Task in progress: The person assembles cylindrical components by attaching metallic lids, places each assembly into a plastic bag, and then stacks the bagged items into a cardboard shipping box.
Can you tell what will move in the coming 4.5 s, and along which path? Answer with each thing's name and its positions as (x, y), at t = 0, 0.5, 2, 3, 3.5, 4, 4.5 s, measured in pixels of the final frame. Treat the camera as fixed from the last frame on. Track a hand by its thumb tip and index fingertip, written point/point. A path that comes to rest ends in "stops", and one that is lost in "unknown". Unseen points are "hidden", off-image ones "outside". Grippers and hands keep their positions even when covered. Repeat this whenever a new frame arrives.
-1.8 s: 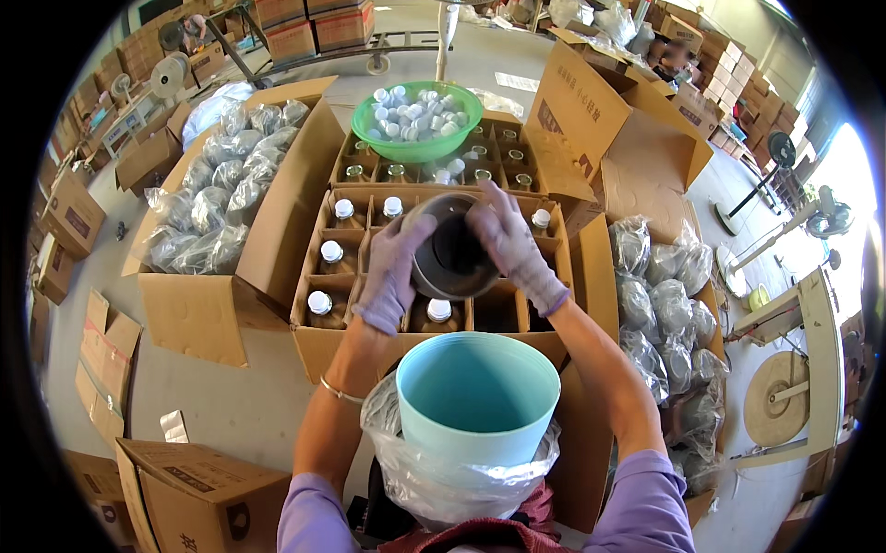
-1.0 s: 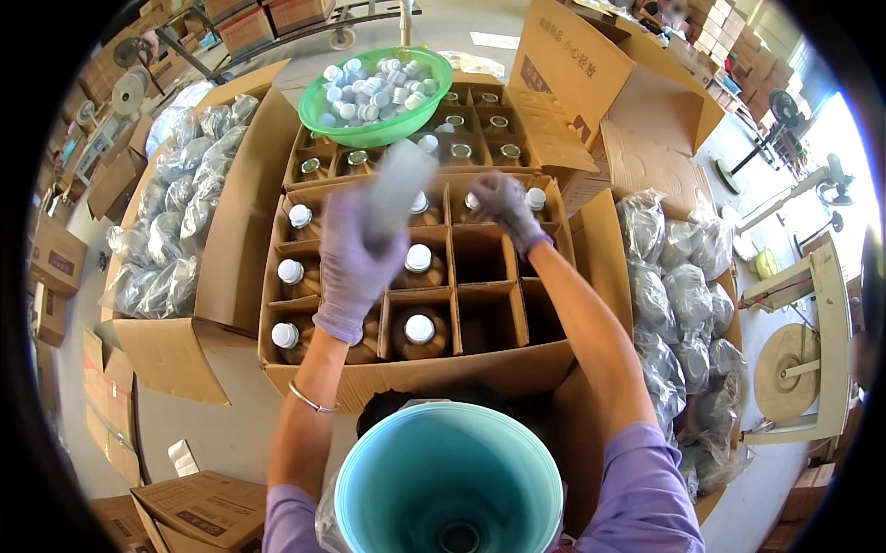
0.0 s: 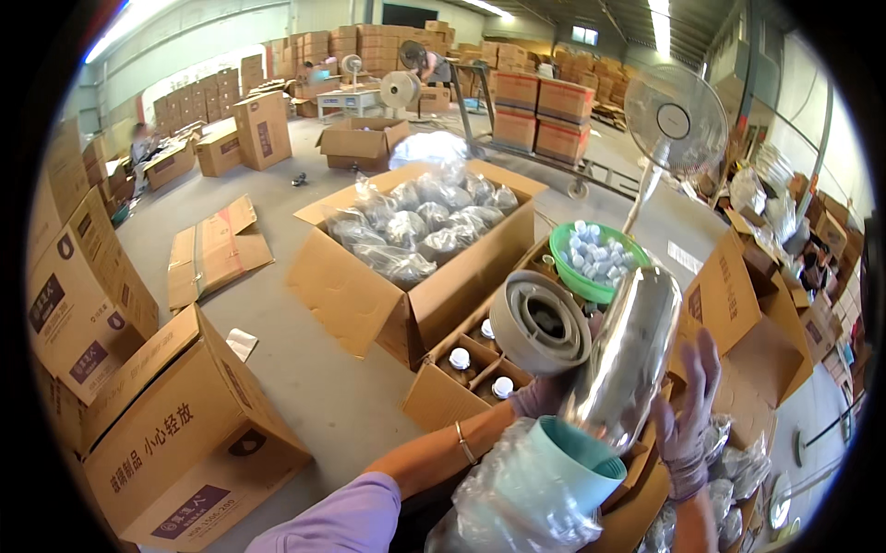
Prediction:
gray round thermos base: (540, 322) (508, 385) (622, 366) (623, 383) (637, 296) (625, 387) (632, 354)
silver glass thermos liner: (623, 357) (591, 429) hidden hidden (579, 452) stops
left hand: (590, 332)/(629, 327) (535, 437)/(553, 406) (639, 322)/(633, 330) (648, 334)/(654, 337) (644, 315)/(621, 298) (636, 324)/(648, 352) (632, 314)/(634, 314)
right hand: (650, 404)/(687, 347) (613, 457)/(615, 403) (619, 390)/(633, 340) (613, 401)/(622, 357) (620, 314)/(659, 288) (619, 418)/(609, 384) (614, 354)/(636, 324)

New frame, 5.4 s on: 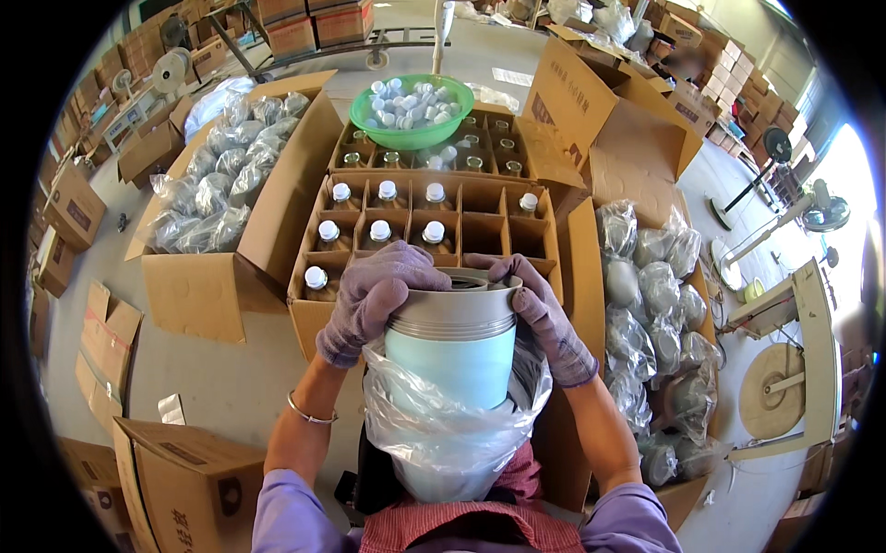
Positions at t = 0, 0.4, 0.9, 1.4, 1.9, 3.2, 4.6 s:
light blue thermos shell: (448, 387) (448, 399) (447, 396) (460, 394) (465, 396) (426, 390) (596, 407)
gray round thermos base: (454, 297) (454, 319) (451, 309) (473, 299) (494, 307) (340, 247) hidden
clear plastic bag: (450, 429) (450, 429) (450, 429) (450, 429) (450, 429) (425, 390) (596, 407)
left hand: (407, 285)/(437, 285) (416, 326)/(438, 323) (404, 268)/(435, 270) (427, 237)/(437, 234) (491, 309)/(497, 290) (307, 276)/(323, 276) (530, 379)/(531, 369)
right hand: (513, 299)/(489, 277) (519, 316)/(473, 296) (510, 338)/(490, 288) (522, 227)/(485, 246) (522, 240)/(449, 262) (532, 392)/(530, 355) (642, 437)/(641, 429)

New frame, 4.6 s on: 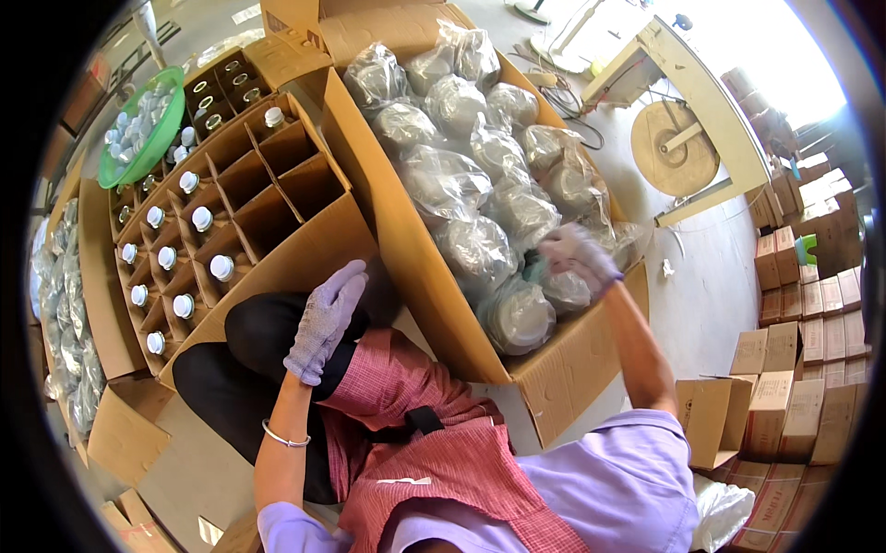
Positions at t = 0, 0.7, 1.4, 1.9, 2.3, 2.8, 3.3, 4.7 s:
light blue thermos shell: (533, 263) (530, 173) (259, 339) (275, 366) (302, 498) (328, 498) (328, 525) (309, 342)
gray round thermos base: hidden (584, 95) (204, 242) (180, 328) outside outside outside (256, 245)
clear plastic bag: (537, 259) (543, 159) (283, 307) (291, 411) (290, 483) (331, 452) (294, 429) (300, 401)
left hand: (366, 275)/(368, 261) (384, 242)/(398, 247) (152, 244)/(188, 238) (116, 356)/(149, 341) (133, 523)/(152, 525) (175, 494)/(160, 485) (163, 480)/(144, 482) (158, 367)/(134, 307)
right hand: (546, 257)/(541, 249) (541, 246)/(545, 217) (342, 236)/(338, 185) (355, 448)/(311, 331) (327, 466)/(244, 380) (256, 410)/(264, 407) (313, 525)/(222, 475) (273, 183)/(277, 186)

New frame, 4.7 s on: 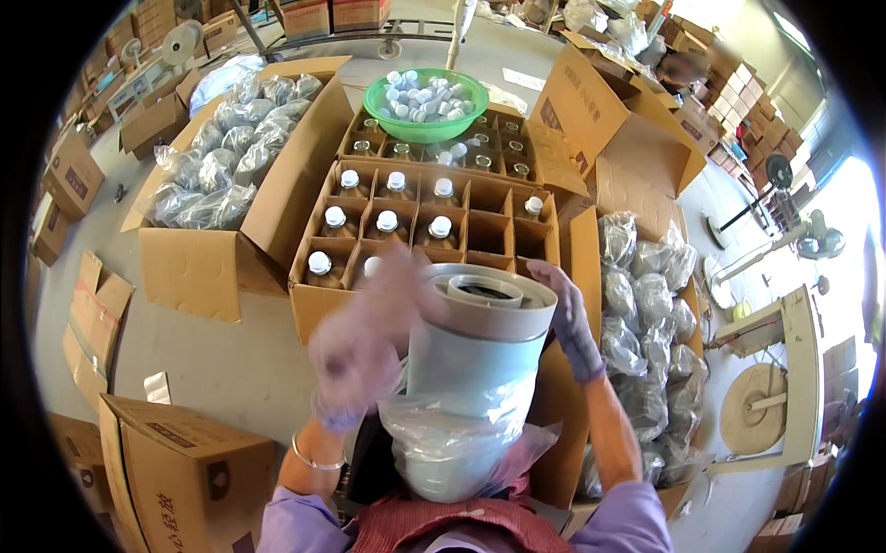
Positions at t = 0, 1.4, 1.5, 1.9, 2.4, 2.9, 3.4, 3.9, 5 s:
gray round thermos base: (485, 300) (461, 196) (442, 175) (455, 193) (358, 191) (344, 288) (380, 225) (435, 235) (478, 308)
silver glass thermos liner: (530, 212) (530, 212) (526, 204) (529, 199) (484, 186) (468, 293) (459, 318) (457, 333) hidden
left hand: (399, 325)/(421, 267) (471, 202)/(449, 181) (444, 183)/(427, 174) (451, 207)/(467, 202) (441, 208)/(451, 177) (411, 327)/(416, 287) (354, 250)/(341, 212) (425, 246)/(401, 214) (456, 307)/(467, 306)
right hand: (549, 280)/(521, 272) (480, 194)/(463, 195) (504, 191)/(501, 189) (535, 202)/(538, 179) (534, 258)/(542, 187) (500, 317)/(476, 251) (476, 341)/(464, 304) (458, 354)/(474, 317) (543, 301)/(487, 284)

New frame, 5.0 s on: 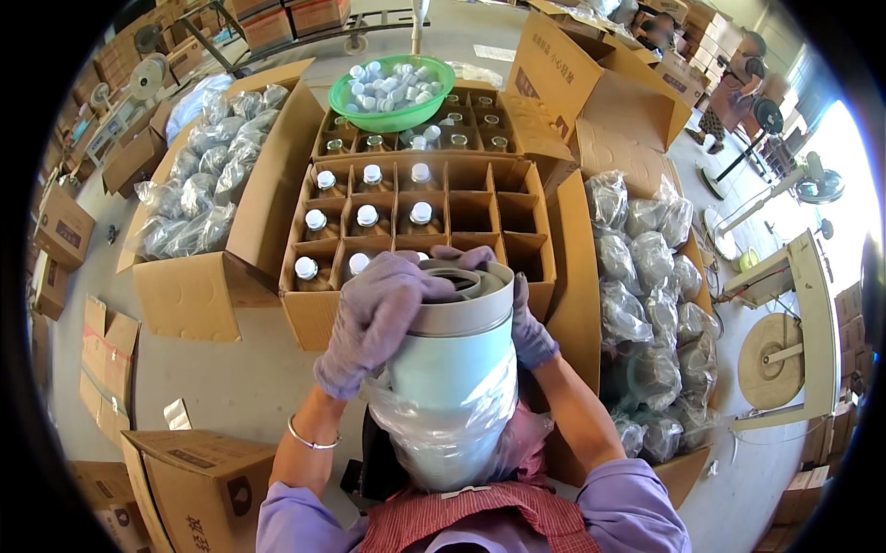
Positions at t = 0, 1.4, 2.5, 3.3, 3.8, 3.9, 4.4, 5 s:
light blue thermos shell: (450, 387) (451, 379) (456, 387) (447, 408) (440, 387) (448, 394) (453, 387) (442, 388)
gray round thermos base: (454, 293) (445, 280) (467, 290) (451, 331) (434, 285) (457, 294) (469, 288) (450, 311)
left hand: (427, 296)/(440, 293) (416, 229)/(449, 239) (446, 283)/(458, 283) (467, 332)/(453, 323) (450, 276)/(434, 273) (468, 288)/(465, 285) (468, 298)/(470, 287) (421, 323)/(430, 322)
right hand: (524, 276)/(466, 266) (457, 259)/(466, 263) (504, 247)/(463, 266) (466, 247)/(439, 267) (479, 231)/(449, 265) (502, 246)/(477, 268) (507, 231)/(459, 263) (509, 247)/(460, 289)

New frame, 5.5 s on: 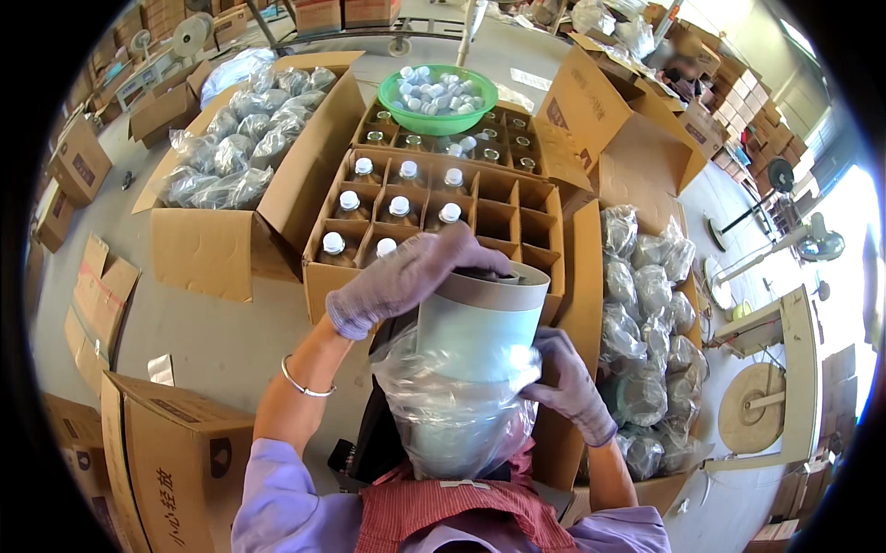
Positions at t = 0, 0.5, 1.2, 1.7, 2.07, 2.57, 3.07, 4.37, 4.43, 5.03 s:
light blue thermos shell: (464, 371) (462, 360) (408, 374) (669, 416) (624, 416) (599, 394) (609, 404) hidden hidden hidden
gray round thermos base: (485, 281) (454, 262) (337, 229) (739, 466) (687, 434) hidden hidden hidden hidden hidden
clear plastic bag: (457, 404) (476, 349) (408, 374) (679, 420) (639, 419) (607, 388) (614, 402) hidden hidden hidden
pink thermos shell with gray base: hidden hidden hidden hidden hidden hidden hidden (456, 349) (457, 351) (478, 348)
clear plastic bag: hidden hidden hidden hidden hidden hidden hidden (440, 360) (438, 365) (477, 416)
left hand: (462, 236)/(493, 267) (428, 330)/(425, 257) (316, 270)/(331, 266) (596, 303)/(597, 313) (586, 299)/(586, 294) (583, 434)/(613, 412) (598, 442)/(629, 418) (401, 209)/(475, 239) (396, 196)/(469, 229) (452, 233)/(479, 260)
right hand: (529, 386)/(535, 342) (527, 217)/(532, 200) (494, 390)/(485, 372) (680, 467)/(688, 455) (645, 458)/(652, 446) (598, 434)/(599, 427) (604, 383)/(607, 383) (482, 417)/(500, 347) (477, 427)/(488, 381) (523, 299)/(509, 277)

